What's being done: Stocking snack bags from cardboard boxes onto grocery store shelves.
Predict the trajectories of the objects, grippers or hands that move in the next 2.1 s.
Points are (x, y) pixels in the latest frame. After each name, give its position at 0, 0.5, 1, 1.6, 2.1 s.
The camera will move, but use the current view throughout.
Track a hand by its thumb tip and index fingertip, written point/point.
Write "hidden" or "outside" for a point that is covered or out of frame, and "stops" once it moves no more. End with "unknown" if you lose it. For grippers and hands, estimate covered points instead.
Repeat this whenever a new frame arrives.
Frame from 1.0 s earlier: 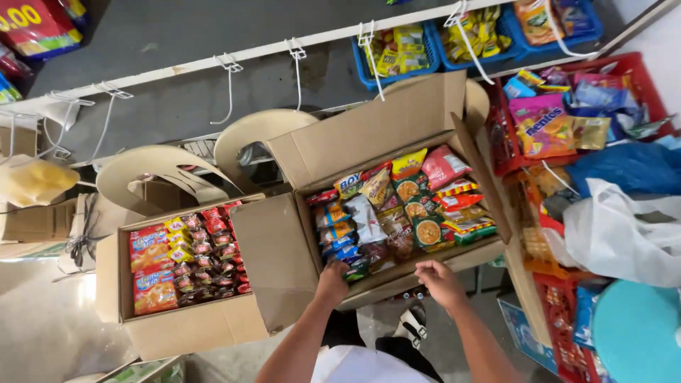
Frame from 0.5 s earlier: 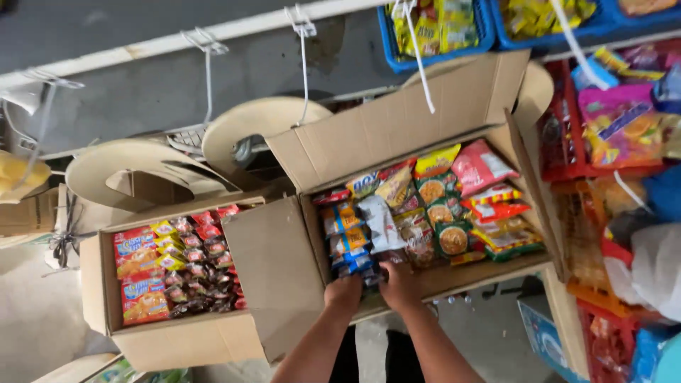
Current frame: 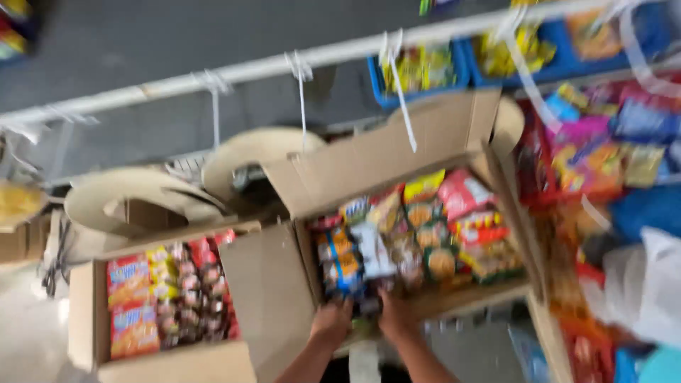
green snack bags: (366, 302) (395, 291) (402, 317) (401, 306) (397, 286)
left hand: (345, 315)/(348, 304) (368, 285)/(365, 280) (378, 303)/(380, 282) (385, 316)/(377, 288) (335, 269)/(335, 241)

